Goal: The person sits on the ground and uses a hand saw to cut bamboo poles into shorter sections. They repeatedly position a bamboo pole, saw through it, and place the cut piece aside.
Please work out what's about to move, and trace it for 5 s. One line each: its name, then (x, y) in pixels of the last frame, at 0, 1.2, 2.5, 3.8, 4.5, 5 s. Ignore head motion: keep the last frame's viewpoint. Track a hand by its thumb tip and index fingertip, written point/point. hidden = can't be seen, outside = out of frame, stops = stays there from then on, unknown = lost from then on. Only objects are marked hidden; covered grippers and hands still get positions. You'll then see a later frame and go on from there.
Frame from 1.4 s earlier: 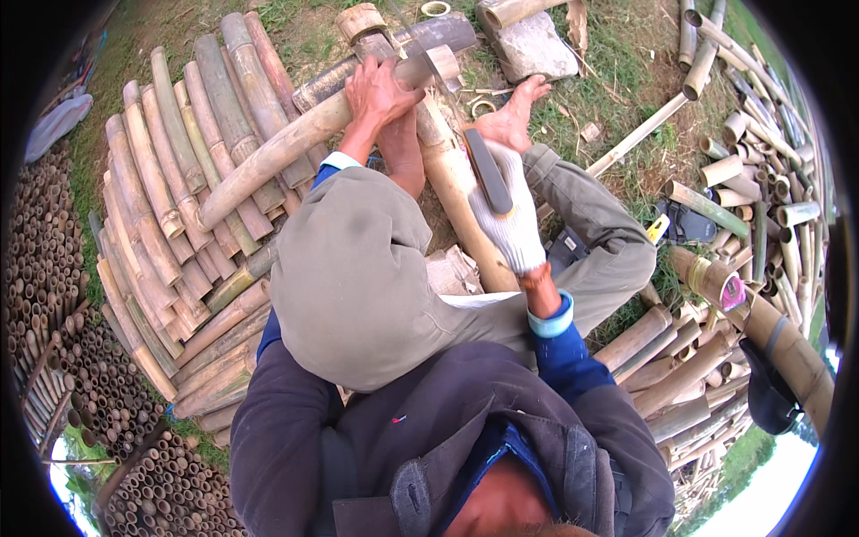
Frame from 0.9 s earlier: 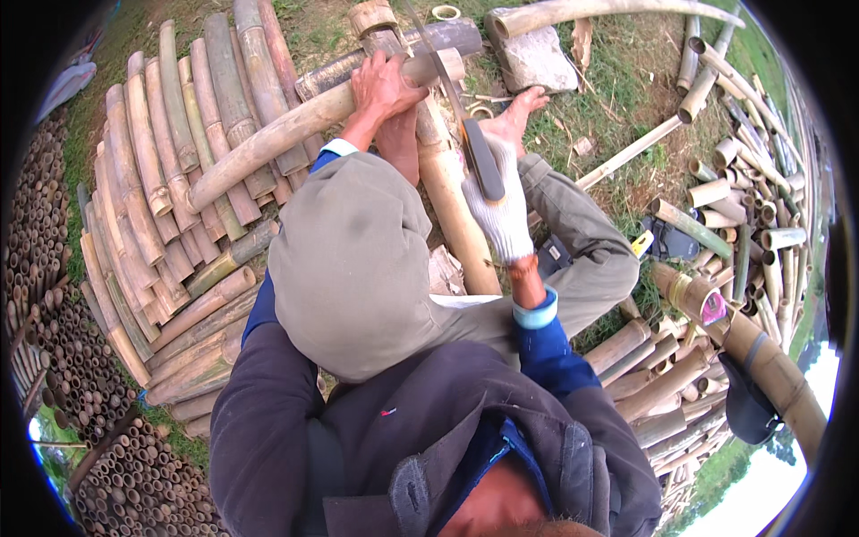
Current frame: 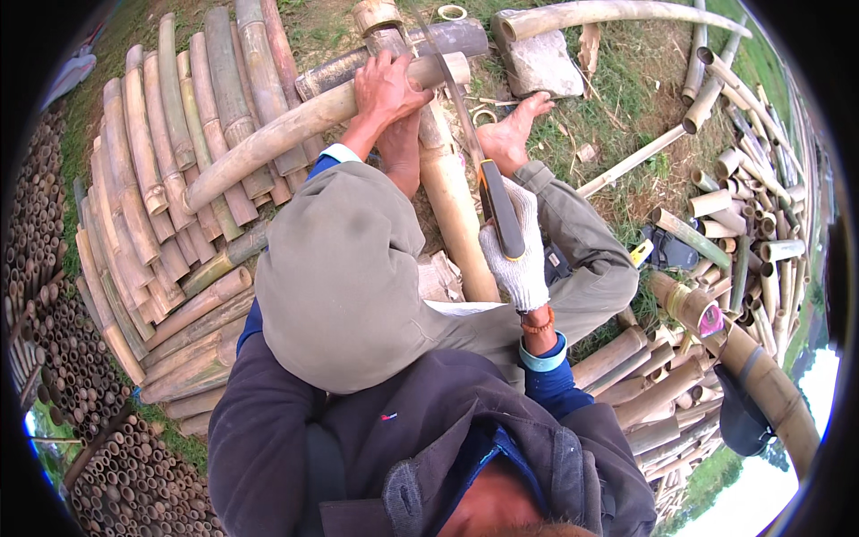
hand saw with yellow and black handle: (475, 148) (562, 174) (576, 187) (578, 186) (608, 177) (608, 134)
short tan bamboo section: (298, 126) (295, 112) (176, 289) (188, 155) (181, 114) (181, 114)
left hand: (425, 87)/(409, 49) (317, 135)/(290, 97) (139, 277)/(142, 270) (205, 164)/(167, 169) (230, 245)/(224, 242) (386, 103)/(386, 87)
right hand: (484, 224)/(497, 180) (560, 227)/(573, 209) (572, 218)/(575, 212) (572, 220)/(573, 217) (611, 213)/(621, 205) (566, 182)/(582, 164)

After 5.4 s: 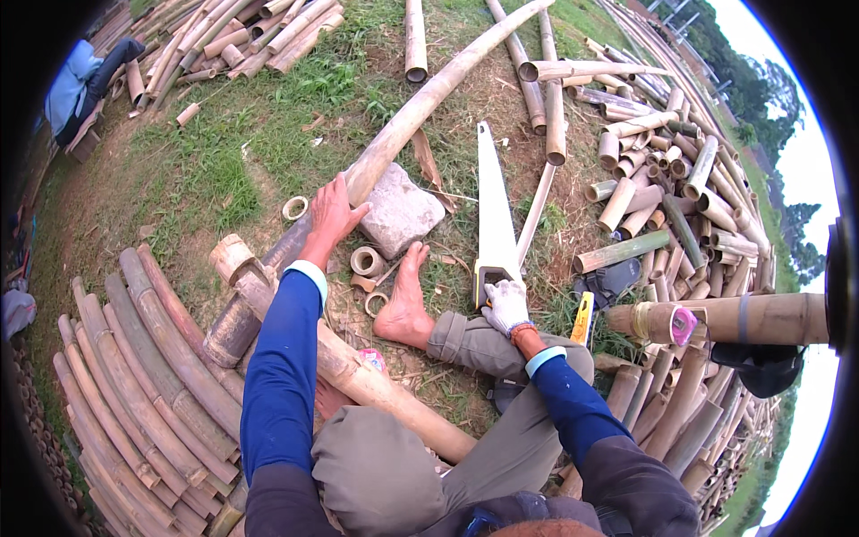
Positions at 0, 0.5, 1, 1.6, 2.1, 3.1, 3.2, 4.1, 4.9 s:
hand saw with yellow and black handle: (495, 228) (498, 229) (497, 230) (589, 243) (565, 253) (556, 249) (568, 248) (558, 250) (561, 251)
long pale bamboo pole: (432, 94) (438, 106) (347, 275) (332, 287) (293, 343) (285, 400) (285, 400) (318, 308) (338, 278)
thin bamboo measuring stick: (320, 521) (320, 521) (320, 521) (320, 521) (320, 521) (263, 486) (250, 457) (255, 399) (257, 381)
left hand: (371, 208)/(343, 174) (377, 234)/(352, 214) (258, 462)/(229, 431) (249, 469)/(212, 448) (230, 468)/(196, 465) (282, 415)/(247, 393) (280, 381)/(247, 354) (304, 322)/(286, 292) (319, 327)/(283, 282)
right hand: (485, 310)/(489, 291) (485, 309)/(489, 290) (484, 299)/(488, 282) (564, 308)/(571, 294) (531, 285)/(535, 269) (526, 285)/(523, 267) (522, 284)/(518, 267) (521, 296)/(516, 281) (515, 298)/(515, 282)

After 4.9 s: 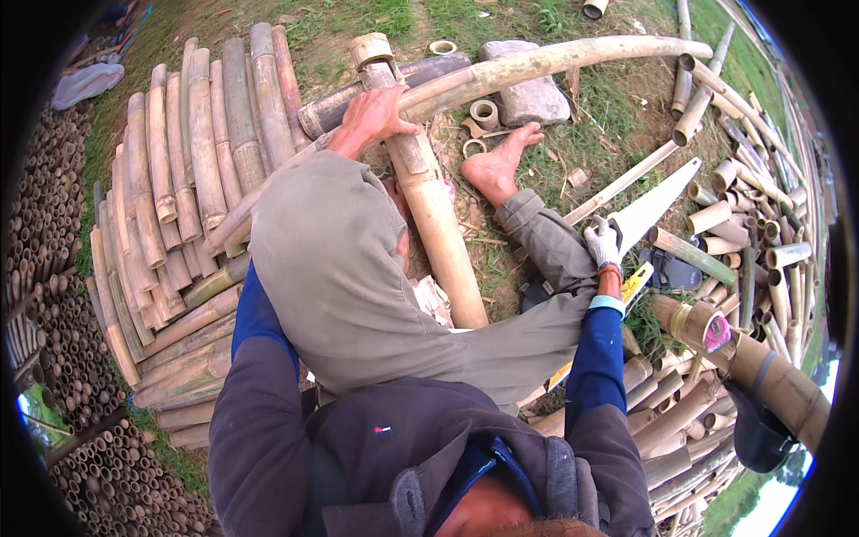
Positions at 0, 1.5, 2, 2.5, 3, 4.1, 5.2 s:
long pale bamboo pole: (463, 85) (467, 79) (453, 85) (458, 85) (478, 79) (448, 91) (375, 118)
thin bamboo measuring stick: (336, 141) (297, 163) (292, 165) (292, 163) (308, 147) (300, 145) (261, 195)
left hand: (414, 133)/(401, 86) (367, 154)/(356, 107) (370, 152)/(360, 107) (370, 152)/(358, 107) (369, 152)/(358, 108) (371, 151)/(360, 110) (388, 136)/(366, 91)

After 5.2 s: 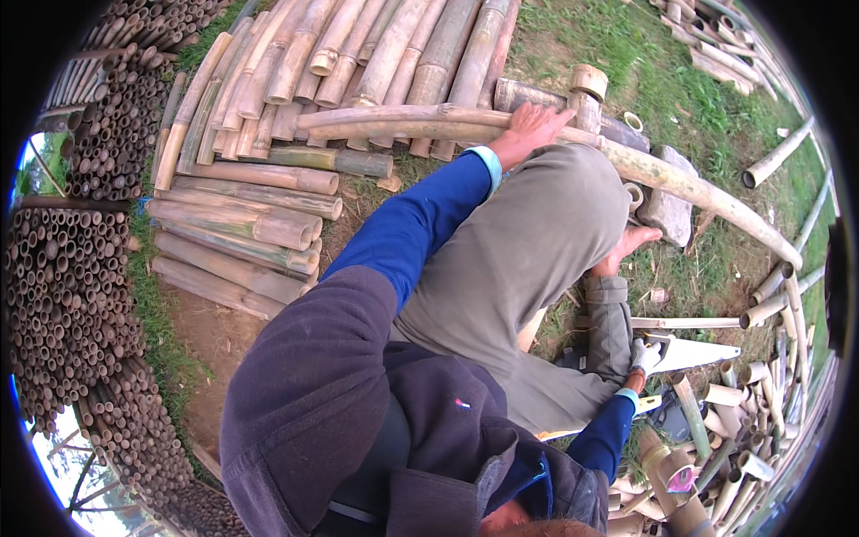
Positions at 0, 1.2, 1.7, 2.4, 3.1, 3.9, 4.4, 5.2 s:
hand saw with yellow and black handle: (682, 353) (690, 367) (703, 348) (604, 179) (587, 258) (613, 196) (584, 196) (595, 183)
long pale bamboo pole: (584, 144) (614, 162) (621, 162) (610, 154) (599, 153) (598, 151) (592, 139) (587, 139)
thin bamboo measuring stick: (436, 115) (464, 118) (466, 116) (424, 112) (429, 113) (441, 98) (417, 102) (424, 100)
left hand: (569, 161)/(578, 114) (571, 174)/(582, 124) (567, 165)/(584, 127) (538, 154)/(554, 116) (531, 156)/(542, 120) (547, 161)/(567, 117) (532, 148)/(545, 110) (536, 149)/(547, 112)
right hand: (642, 344)/(655, 347) (648, 349)/(663, 351) (640, 354)/(666, 357) (571, 254)/(594, 233) (564, 353)/(597, 314) (585, 255)/(620, 232) (552, 272)/(588, 243) (572, 252)/(605, 224)

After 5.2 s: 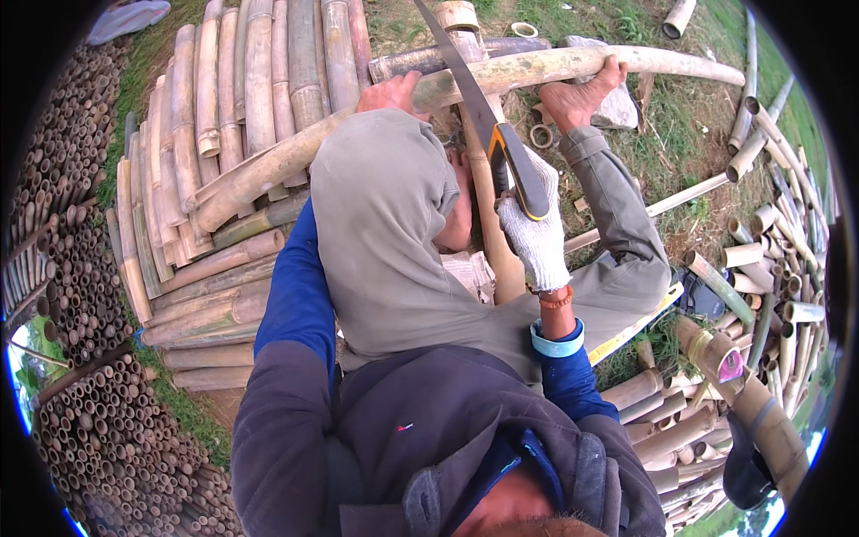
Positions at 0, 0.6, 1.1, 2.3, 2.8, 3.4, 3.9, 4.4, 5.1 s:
hand saw with yellow and black handle: (489, 124) (496, 132) (494, 141) (466, 111) (459, 64) (466, 65) (470, 106) (515, 199) (474, 126)
long pale bamboo pole: (470, 78) (478, 82) (476, 80) (456, 81) (478, 76) (483, 76) (467, 79) (488, 82) (466, 79)
thin bamboo measuring stick: (302, 136) (308, 136) (301, 137) (288, 139) (308, 126) (312, 122) (302, 133) (317, 120) (295, 134)
right hand: (500, 202)/(520, 157) (504, 214)/(523, 164) (504, 220)/(524, 173) (489, 197)/(497, 167) (466, 127)/(481, 96) (467, 127)/(484, 99) (480, 175)/(494, 143) (520, 281)/(538, 239) (487, 195)/(502, 163)

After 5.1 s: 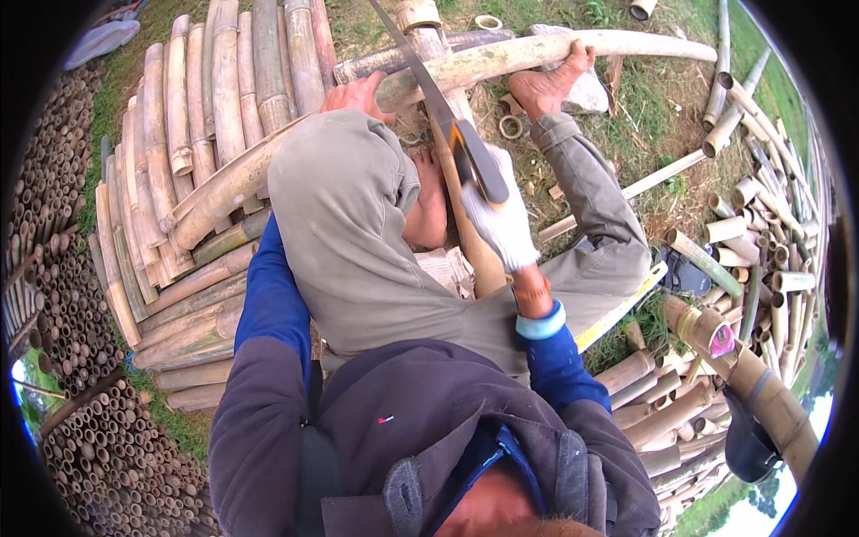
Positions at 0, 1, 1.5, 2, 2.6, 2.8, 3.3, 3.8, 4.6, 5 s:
hand saw with yellow and black handle: (447, 121) (490, 220) (477, 160) (441, 69) (433, 69) (484, 212) (450, 121) (439, 83) (486, 179) (427, 51)
long pale bamboo pole: (440, 74) (450, 75) (462, 72) (456, 71) (450, 70) (447, 74) (446, 70) (441, 75) (461, 78) (447, 72)
thin bamboo measuring stick: (271, 137) (275, 133) (287, 125) (282, 129) (273, 133) (277, 133) (272, 131) (273, 132) (290, 123) (275, 131)
left hand: (389, 116)/(382, 75) (396, 116)/(395, 76) (404, 103)/(401, 62) (403, 115)/(401, 77) (396, 111)/(392, 71) (396, 114)/(392, 74) (393, 106)/(387, 66) (399, 109)/(393, 70) (418, 113)/(414, 77) (395, 107)/(392, 68)
right hand: (462, 189)/(476, 156) (504, 330)/(518, 284) (488, 242)/(501, 203) (446, 128)/(460, 100) (440, 127)/(455, 98) (506, 311)/(517, 264) (462, 191)/(476, 155) (454, 148)/(466, 124) (500, 274)/(513, 233) (438, 102)/(451, 79)

